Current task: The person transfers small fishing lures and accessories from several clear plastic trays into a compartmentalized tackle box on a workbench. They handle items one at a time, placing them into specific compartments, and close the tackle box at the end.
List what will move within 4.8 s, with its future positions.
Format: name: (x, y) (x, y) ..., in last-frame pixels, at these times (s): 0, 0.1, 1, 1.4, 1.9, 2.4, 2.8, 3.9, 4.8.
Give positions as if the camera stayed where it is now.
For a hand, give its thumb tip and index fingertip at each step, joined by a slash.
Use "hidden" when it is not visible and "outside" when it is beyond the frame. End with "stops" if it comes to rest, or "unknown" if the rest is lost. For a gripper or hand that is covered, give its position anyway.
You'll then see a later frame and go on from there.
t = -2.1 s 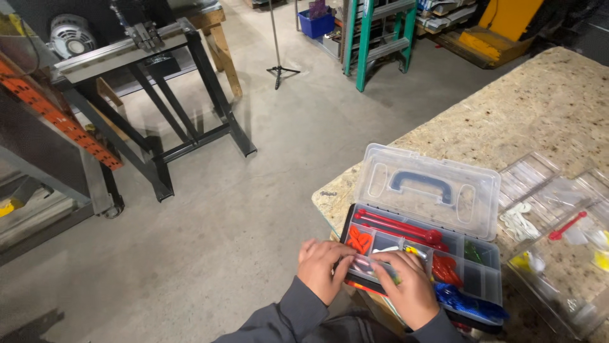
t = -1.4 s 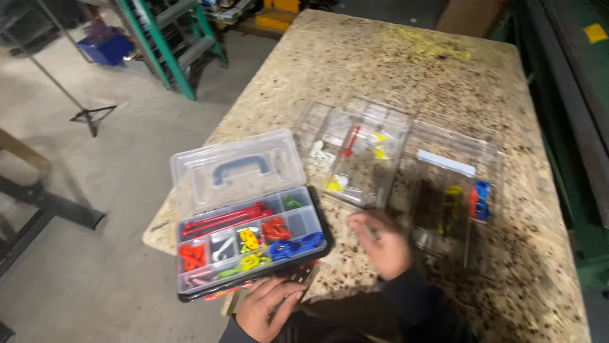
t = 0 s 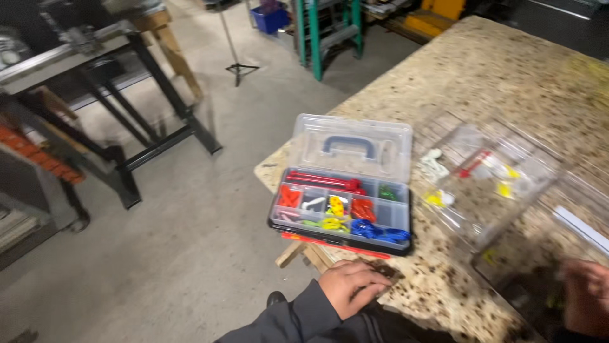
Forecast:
left hand: (378, 286)/(392, 276) (365, 279)/(376, 263) (282, 220)/(288, 221) (269, 221)/(271, 215) (350, 265)/(357, 261) (389, 291)/(399, 289) (414, 304)/(424, 301) (402, 296)/(412, 293) (399, 290)/(409, 287)
right hand: (528, 264)/(527, 257) (462, 255)/(452, 249) (346, 231)/(340, 233) (356, 221)/(355, 221) outside outside outside (605, 304)/outside outside

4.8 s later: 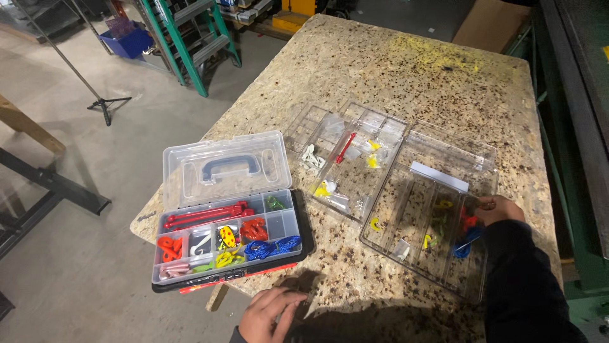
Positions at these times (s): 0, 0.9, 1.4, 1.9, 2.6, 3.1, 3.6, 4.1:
bunch of orange soft lures: (467, 219) (463, 221) (451, 196) (281, 264) (194, 260) (173, 247) (163, 252) (161, 250)
left hand: (295, 304)/(304, 296) (298, 309)/(307, 299) (308, 311)/(317, 304) (233, 300)/(234, 272) (145, 261)/(156, 251) (124, 254)/(136, 245) (126, 264)/(136, 253) (111, 283)/(115, 269)
right hand: (472, 208)/(477, 203) (467, 208)/(468, 206) (458, 207)/(460, 195) (281, 277)/(276, 265) (213, 245)/(209, 234) (171, 239)/(170, 228) (163, 244)/(158, 240) (217, 237)/(214, 221)

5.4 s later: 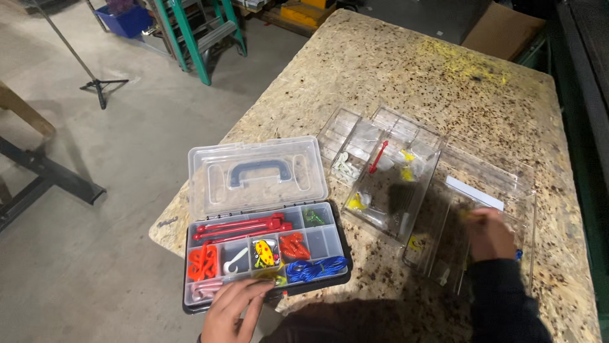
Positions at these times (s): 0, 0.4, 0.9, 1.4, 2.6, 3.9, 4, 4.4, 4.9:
yellow curly-tail lure: (466, 216) (371, 237) (273, 262) (237, 282) (239, 275) stops
light green soft lure: (475, 242) (475, 242) (475, 242) (475, 242) (475, 242) (466, 236) (467, 237) (415, 236) (323, 240)
left hand: (263, 296)/(271, 284) (264, 299)/(275, 288) (228, 336)/(242, 318) outside/(237, 336) outside/(394, 339) outside outside outside (308, 323)/(320, 310)
right hand: (460, 222)/(463, 215) (371, 247)/(370, 234) (273, 268)/(265, 263) (237, 291)/(236, 282) (473, 261)/(472, 253) (470, 244)/(468, 231) (471, 245)/(472, 230) (406, 251)/(406, 249) (320, 246)/(318, 241)

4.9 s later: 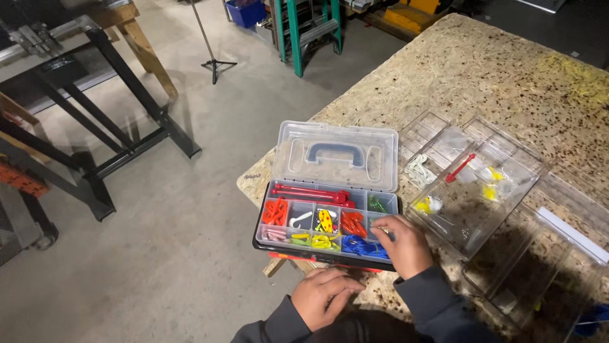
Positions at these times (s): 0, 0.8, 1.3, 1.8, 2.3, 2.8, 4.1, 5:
light green soft lure: hidden hidden hidden hidden hidden (582, 256) (369, 225) (369, 224)
left hand: (349, 290)/(363, 284) (369, 275)/(380, 274) (378, 280)/(388, 276) (378, 279)/(391, 278) (351, 293)/(363, 289) (327, 299)/(341, 293) (321, 275)/(332, 270) (347, 262)/(354, 260)
right hand: (375, 233)/(374, 227) (548, 273)/(563, 268) (577, 277)/(571, 276) (570, 277)/(568, 271) (577, 290)/(568, 276) (566, 263)/(578, 252) (368, 225)/(367, 220) (446, 182)/(449, 172)

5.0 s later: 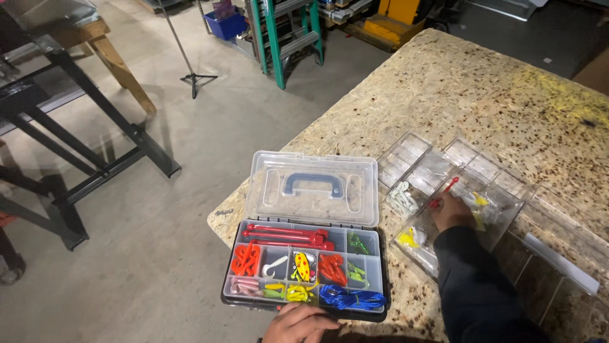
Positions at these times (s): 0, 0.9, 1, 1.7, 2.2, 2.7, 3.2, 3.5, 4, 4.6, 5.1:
red plastic hook remover: (444, 192) (342, 292) (321, 301) (264, 259) (272, 236) stops
bunch of white soft lures: (402, 199) (402, 199) (402, 199) (402, 199) (402, 199) (402, 199) (402, 199) (396, 196) (410, 188) (392, 184) (270, 258)
left hand: (327, 325)/(335, 322) (313, 326)/(317, 295) (315, 323)/(319, 295) (250, 263)/(244, 235) (229, 256)/(217, 240) (245, 264)/(248, 243) (245, 260)/(250, 242) (246, 259)/(251, 240) (245, 259)/(249, 242) (237, 268)/(243, 252) (225, 273)/(236, 260)
right hand: (432, 210)/(434, 200) (350, 293)/(345, 284) (318, 313)/(313, 301) (302, 283)/(300, 270) (305, 248)/(305, 240) (297, 251)/(295, 243) (399, 199)/(401, 189) (395, 198)/(396, 193) (405, 188)/(410, 186) (391, 188)/(396, 179) (268, 264)/(266, 255)

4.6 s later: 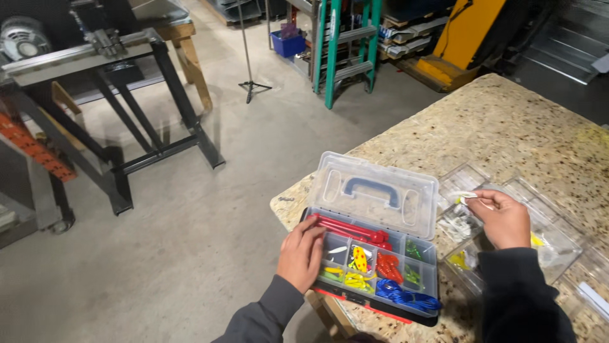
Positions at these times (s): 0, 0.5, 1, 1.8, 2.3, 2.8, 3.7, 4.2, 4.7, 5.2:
bunch of white soft lures: (466, 198) (346, 239) (337, 245) (349, 235) (361, 236) (361, 233) (333, 249) (335, 247) stops
left hand: (321, 239)/(325, 228) (313, 240)/(320, 233) (321, 245)/(325, 241) (333, 242)/(326, 239) (334, 237)/(330, 236) (357, 286)/(354, 280) (345, 275)/(331, 241) (343, 274)/(329, 240) (344, 270)/(333, 242) (355, 263)/(344, 235)
right hand: (464, 201)/(470, 194) (345, 244)/(342, 236) (341, 243)/(336, 236) (361, 234)/(349, 225) (370, 239)/(362, 221) (367, 236)/(358, 225) (343, 247)/(333, 238) (344, 242)/(334, 235) (454, 221)/(449, 214) (456, 228)/(449, 218)

